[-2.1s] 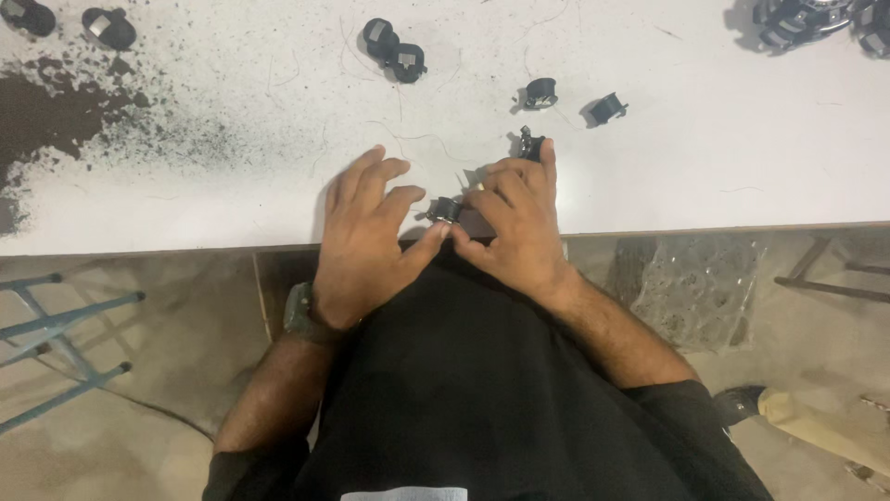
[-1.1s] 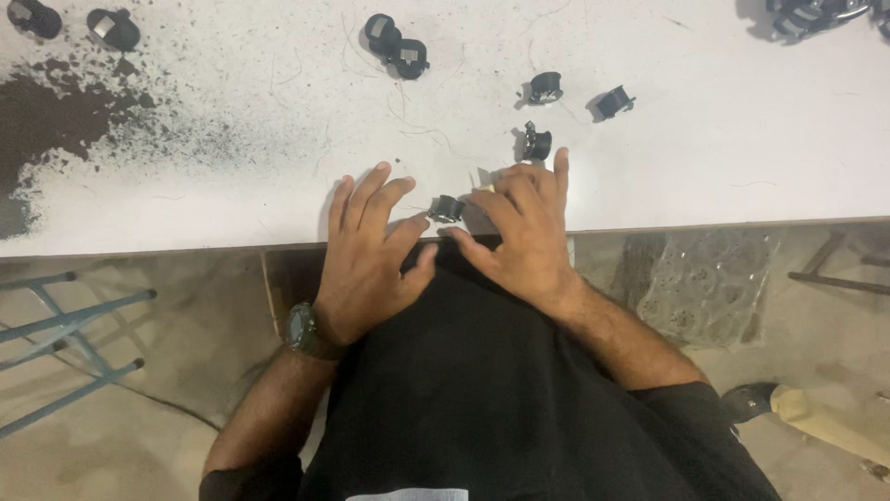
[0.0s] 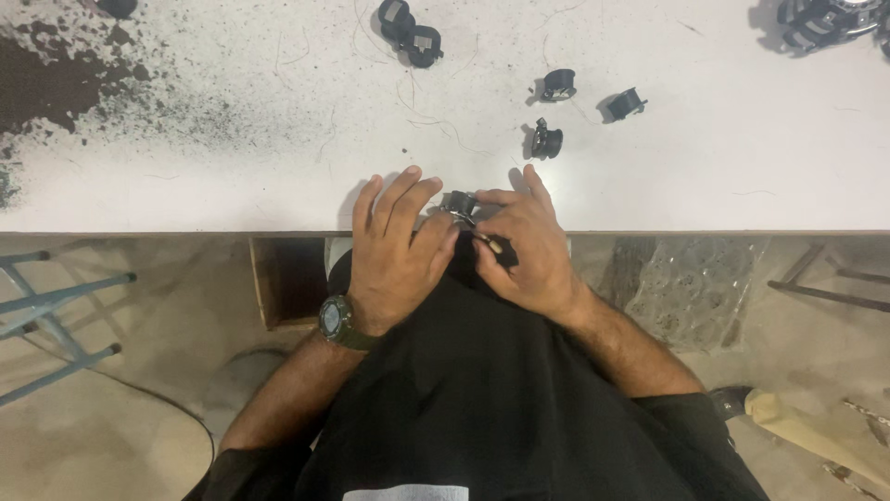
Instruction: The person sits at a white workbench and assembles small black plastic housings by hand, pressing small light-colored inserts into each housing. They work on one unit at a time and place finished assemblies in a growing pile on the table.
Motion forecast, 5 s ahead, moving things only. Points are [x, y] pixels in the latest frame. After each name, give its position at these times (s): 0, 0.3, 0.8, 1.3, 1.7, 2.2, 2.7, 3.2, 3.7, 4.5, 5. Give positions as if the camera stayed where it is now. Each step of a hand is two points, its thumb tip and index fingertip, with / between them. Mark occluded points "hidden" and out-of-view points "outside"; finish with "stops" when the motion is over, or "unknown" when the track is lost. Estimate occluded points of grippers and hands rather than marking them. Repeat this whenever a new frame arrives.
small blade with taped grip: [491, 244] [486, 245] [482, 249] [477, 249] [488, 255] [482, 249] [482, 245] [481, 248] [479, 181] [480, 211] [486, 253]
left hand: [452, 233]/[445, 220] [444, 225]/[441, 217] [437, 224]/[433, 224] [436, 225]/[433, 223] [438, 229]/[435, 228] [449, 229]/[444, 231] [438, 224]/[437, 221] [443, 227]/[447, 220] [429, 213]/[423, 200] [435, 232]/[426, 227] [442, 232]/[435, 226]
right hand: [480, 241]/[484, 228] [475, 241]/[476, 229] [468, 241]/[467, 228] [467, 241]/[467, 232] [473, 242]/[478, 238] [471, 241]/[470, 234] [472, 238]/[473, 232] [471, 230]/[470, 232] [459, 227]/[465, 188] [469, 236]/[468, 221] [472, 245]/[471, 238]

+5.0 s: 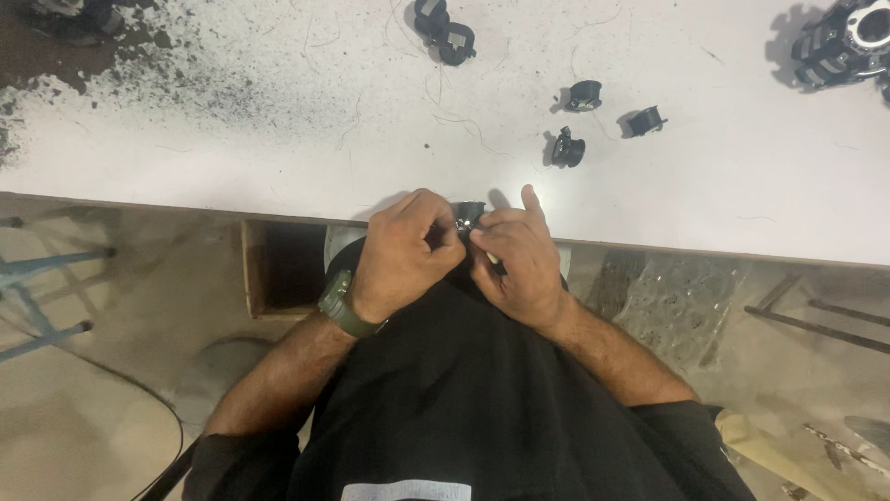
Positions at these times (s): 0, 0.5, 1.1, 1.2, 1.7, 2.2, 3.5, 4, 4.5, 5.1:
small black plastic bobbin: [470, 214] [564, 120] stops
small black plastic bobbin: [455, 43] [458, 31] [476, 201] [470, 201] [479, 213] [477, 210] [471, 215] [476, 210] [461, 212] [459, 218]
small blade with taped grip: [491, 256] [497, 217] [504, 171] [495, 174] [486, 178] [491, 249] hidden [507, 191] [494, 199] [487, 202]
left hand: [450, 231]/[444, 225] [451, 33]/outside [472, 214]/[472, 180] [467, 216]/[462, 185] [432, 241]/[425, 231] [458, 227]/[459, 209] [456, 227]/[456, 220] [461, 209]/[453, 194] [452, 216]/[443, 202] [441, 220]/[440, 200]
right hand: [477, 247]/[478, 239] [550, 181]/[543, 160] [472, 222]/[489, 179] [473, 227]/[480, 186] [497, 227]/[477, 193] [482, 246]/[492, 233] [479, 244]/[481, 243] [481, 239]/[504, 204] [462, 234]/[482, 208] [455, 236]/[476, 215]

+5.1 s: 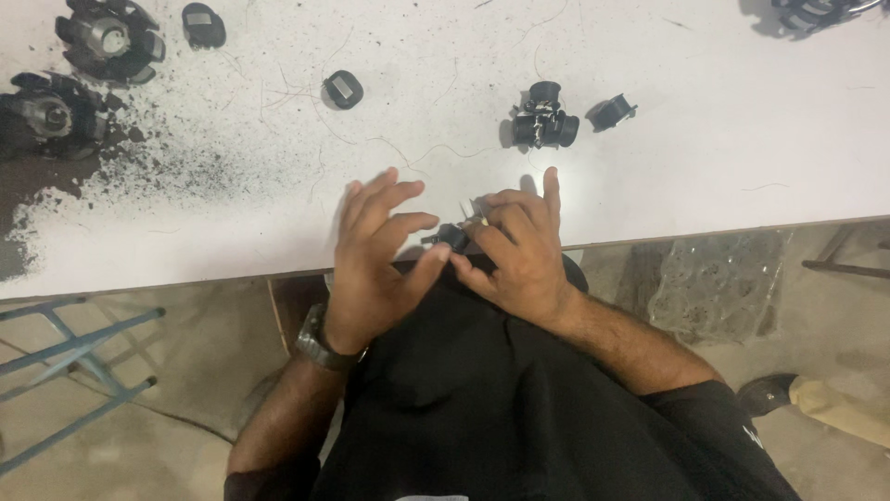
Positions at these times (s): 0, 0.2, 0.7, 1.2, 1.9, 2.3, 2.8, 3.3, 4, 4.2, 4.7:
small black plastic bobbin: [451, 238] [454, 238] [453, 236] [451, 235] [452, 240] [458, 235] [467, 236] stops
small blade with taped grip: [478, 216] [478, 216] [473, 214] [472, 211] [469, 215] [473, 205] [489, 203] [487, 285] [485, 283] [484, 285] [492, 283]
left hand: [432, 244]/[426, 226] [442, 244]/[437, 235] [423, 242]/[423, 238] [423, 239]/[420, 243] [425, 238]/[423, 231] [431, 242]/[427, 225] [446, 249]/[439, 245] [448, 253]/[442, 248] [450, 245]/[445, 243] [447, 247]/[442, 245] [456, 247]/[451, 243]
right hand: [453, 255]/[468, 231] [456, 257]/[470, 230] [448, 256]/[471, 230] [449, 254]/[469, 232] [458, 259]/[470, 240] [464, 253]/[472, 225] [474, 260]/[479, 221] [471, 277]/[479, 268] [468, 274]/[478, 268] [466, 277]/[477, 270] [475, 272]/[484, 267]

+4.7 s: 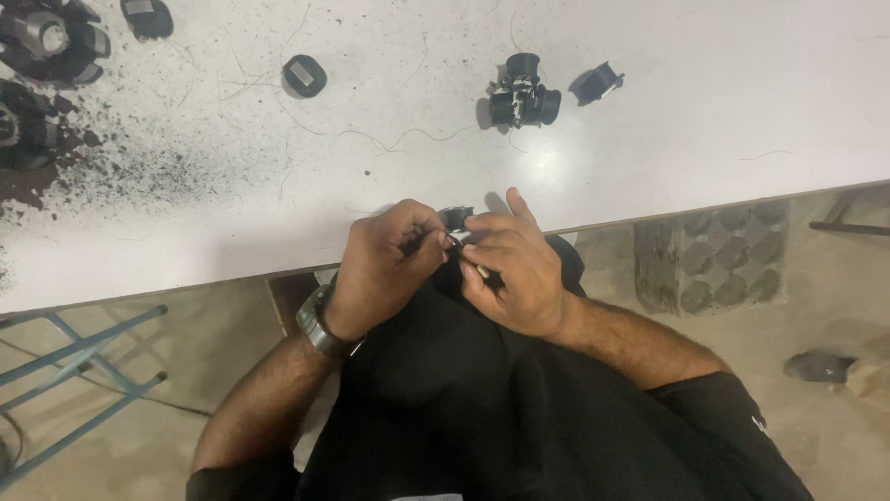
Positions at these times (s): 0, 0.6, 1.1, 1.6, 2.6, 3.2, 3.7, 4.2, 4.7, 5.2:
small black plastic bobbin: [455, 221] [462, 224] [526, 117] stops
small black plastic bobbin: [303, 75] [303, 75] [307, 71] [447, 214] [459, 213] [459, 217] [457, 214] [453, 210] [439, 222] [441, 214]
small blade with taped grip: [481, 270] [487, 265] [525, 145] [468, 173] [490, 250] [489, 257] [477, 234] [465, 210] [453, 186] [462, 186]
left hand: [443, 235]/[438, 230] [449, 231]/[446, 228] [334, 76]/[304, 11] [455, 233]/[437, 195] [448, 237]/[443, 233] [444, 230]/[438, 228] [446, 232]/[445, 230] [438, 233]/[436, 227] [422, 213]/[421, 211] [421, 234]/[417, 232]
right hand: [464, 259]/[472, 254] [476, 259]/[476, 253] [532, 169]/[528, 164] [459, 231]/[455, 188] [479, 241]/[483, 234] [475, 248]/[477, 243] [476, 244]/[474, 246] [475, 240]/[470, 236] [454, 235]/[446, 204] [447, 236]/[458, 202]

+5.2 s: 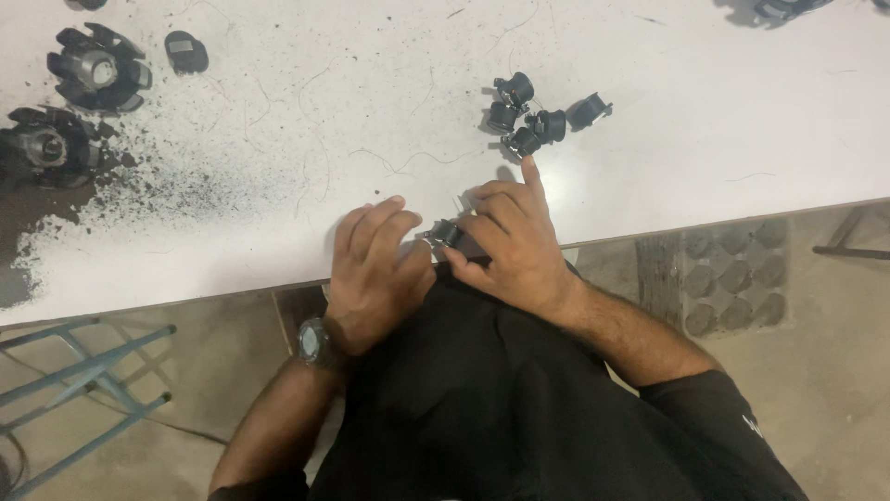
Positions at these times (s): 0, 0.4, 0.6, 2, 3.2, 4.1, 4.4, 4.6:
small blade with taped grip: [466, 206] [464, 210] [476, 206] hidden [679, 129] [387, 239] [218, 132] [200, 40]
round black stator with metal hub: [100, 70] [100, 70] [100, 70] [100, 70] [100, 70] [97, 58] [131, 90] [131, 90]
small black plastic bobbin: [186, 53] [186, 53] [186, 53] [186, 53] [186, 53] [186, 53] [236, 41] outside
left hand: [427, 251]/[423, 249] [423, 248]/[417, 237] [429, 250]/[414, 252] [439, 259]/[431, 258] outside [180, 39]/outside outside outside
right hand: [452, 254]/[463, 221] [456, 261]/[461, 228] [463, 256]/[464, 224] [473, 268]/[472, 263] [672, 135]/[675, 134] [381, 245]/[385, 234] [165, 155]/[171, 135] [130, 38]/outside

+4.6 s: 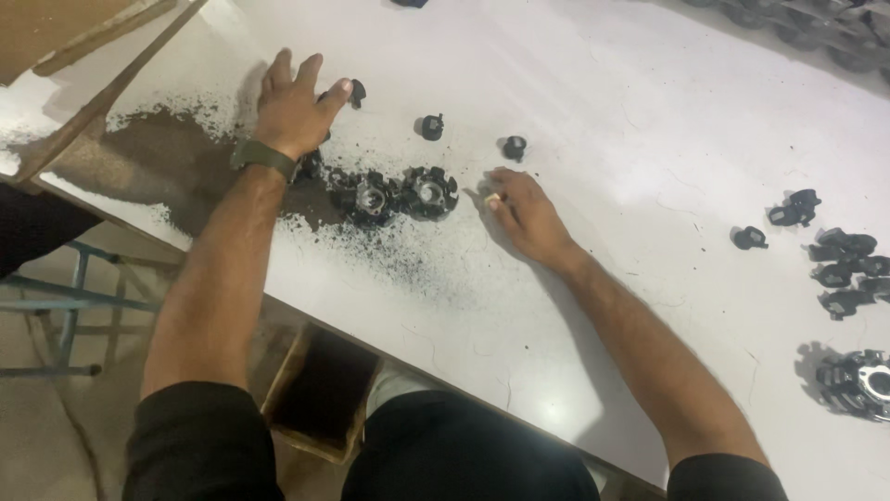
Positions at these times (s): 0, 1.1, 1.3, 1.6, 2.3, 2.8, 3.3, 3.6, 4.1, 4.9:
small blade with taped grip: [492, 199] [644, 401] [620, 409] [583, 404] [564, 424] [559, 429] [562, 426] [567, 432] [573, 432] [568, 413]
round black stator with metal hub: [428, 192] [470, 270] [489, 316] [555, 386] stops
small black plastic bobbin: [355, 93] [553, 104] [553, 104] hidden hidden hidden hidden hidden hidden hidden
left hand: [379, 61]/[343, 24] [483, 289]/[476, 199] [506, 344]/[488, 255] [520, 439]/[570, 351] [528, 399]/[528, 382] [529, 396]/[532, 383] [532, 395]/[527, 388] [531, 400]/[527, 392] [537, 399]/[535, 390] [525, 388]/[526, 368]
right hand: [461, 177]/[463, 154] [643, 406]/[638, 404] [616, 418]/[618, 411] [579, 417]/[596, 410] [552, 418]/[567, 410] [546, 415]/[560, 410] [548, 416]/[565, 406] [551, 420]/[568, 411] [557, 420]/[569, 410] [554, 405]/[570, 398]

